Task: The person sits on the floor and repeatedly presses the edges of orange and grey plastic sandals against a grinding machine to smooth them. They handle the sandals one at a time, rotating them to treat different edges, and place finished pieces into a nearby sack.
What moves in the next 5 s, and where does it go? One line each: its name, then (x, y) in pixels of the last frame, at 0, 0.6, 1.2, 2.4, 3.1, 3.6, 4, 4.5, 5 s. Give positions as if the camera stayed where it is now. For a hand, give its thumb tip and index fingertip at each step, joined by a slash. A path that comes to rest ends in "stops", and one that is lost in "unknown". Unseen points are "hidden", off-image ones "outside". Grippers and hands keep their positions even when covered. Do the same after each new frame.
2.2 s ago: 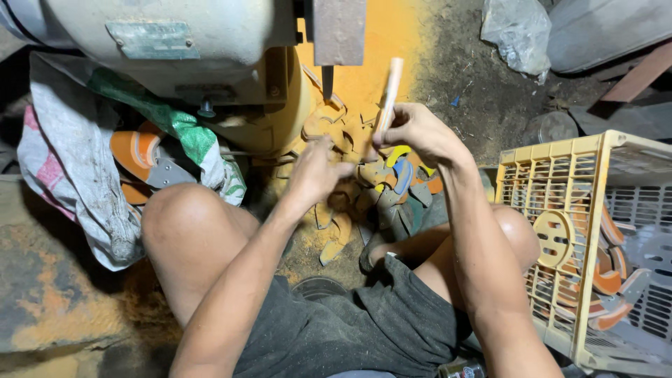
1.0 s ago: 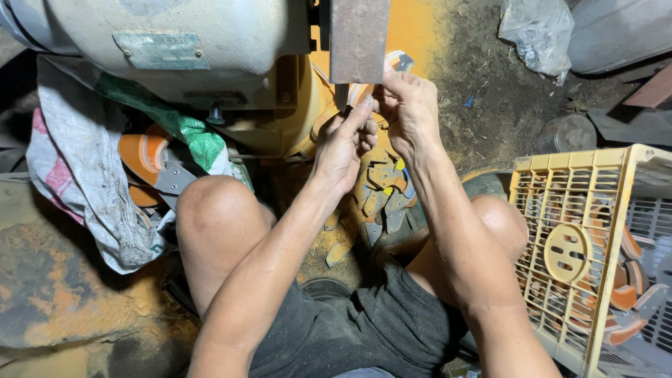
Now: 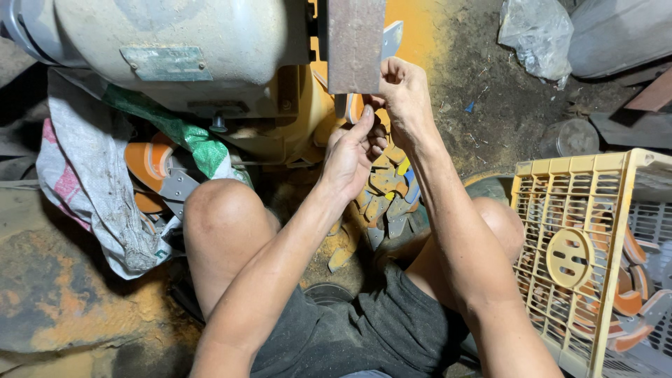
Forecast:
curved orange and grey sandal piece: (370, 84) (359, 102) (357, 118) (382, 140) (354, 107) (349, 110) (347, 114) (347, 117) (347, 120)
left hand: (369, 109)/(379, 120) (370, 124)/(383, 130) (376, 144)/(384, 147) (352, 163)/(343, 145) (346, 131)/(332, 158) (345, 131)/(329, 155) (341, 135)/(329, 155) (335, 139)/(322, 159) (331, 141)/(319, 159)
right hand: (364, 78)/(373, 82) (355, 94)/(356, 85) (347, 108)/(346, 92) (415, 80)/(381, 123) (360, 104)/(377, 68) (357, 103)/(373, 72) (353, 108)/(367, 79) (351, 113)/(365, 87) (348, 120)/(359, 97)

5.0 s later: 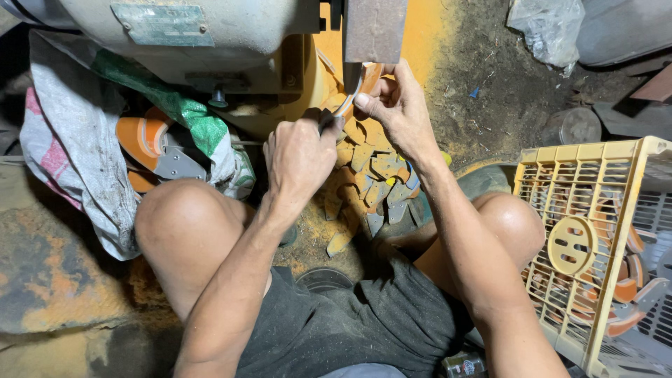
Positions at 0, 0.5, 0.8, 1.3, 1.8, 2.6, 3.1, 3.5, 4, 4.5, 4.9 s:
curved orange and grey sandal piece: (355, 98) (353, 103) (354, 105) (360, 97) (355, 96) (357, 99) (362, 102) (359, 106) (359, 110) (365, 119) (248, 147)
left hand: (338, 120)/(324, 139) (337, 123)/(317, 138) (336, 130)/(325, 137) (343, 111)/(340, 112) (336, 103)/(336, 114) (332, 105)/(332, 113) (330, 105)/(330, 117) (325, 107)/(325, 117) (324, 113)/(325, 122) (326, 122)/(319, 110) (244, 124)/(244, 114)
right hand: (356, 98)/(368, 73) (355, 105)/(365, 86) (356, 110)/(367, 93) (375, 95)/(381, 45) (364, 91)/(373, 41) (359, 101)/(380, 44) (359, 108)/(386, 65) (354, 114)/(380, 70) (354, 122)/(382, 78) (363, 127)/(382, 81) (353, 162)/(359, 135)

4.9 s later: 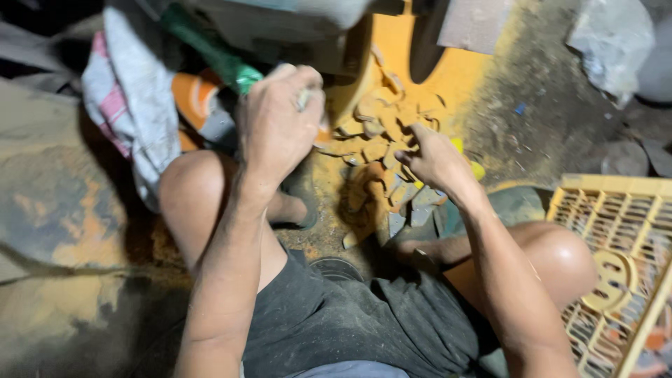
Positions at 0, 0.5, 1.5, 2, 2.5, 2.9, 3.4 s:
curved orange and grey sandal piece: (313, 116) (237, 93) stops
dusty yellow-orange sandal piece: hidden (395, 154) (447, 123) (459, 107) (464, 105) stops
left hand: (312, 93)/(313, 83) (269, 95)/(246, 84) (409, 161)/(405, 150) (462, 154)/(468, 161) (463, 134)/(472, 137) (470, 129)/(478, 132) (452, 148)/(448, 138)
right hand: (397, 155)/(407, 129) (395, 167)/(399, 153) (446, 142)/(445, 111) (462, 88)/(454, 79) (450, 63)/(447, 60) (455, 63)/(454, 60) (489, 76)/(465, 71)

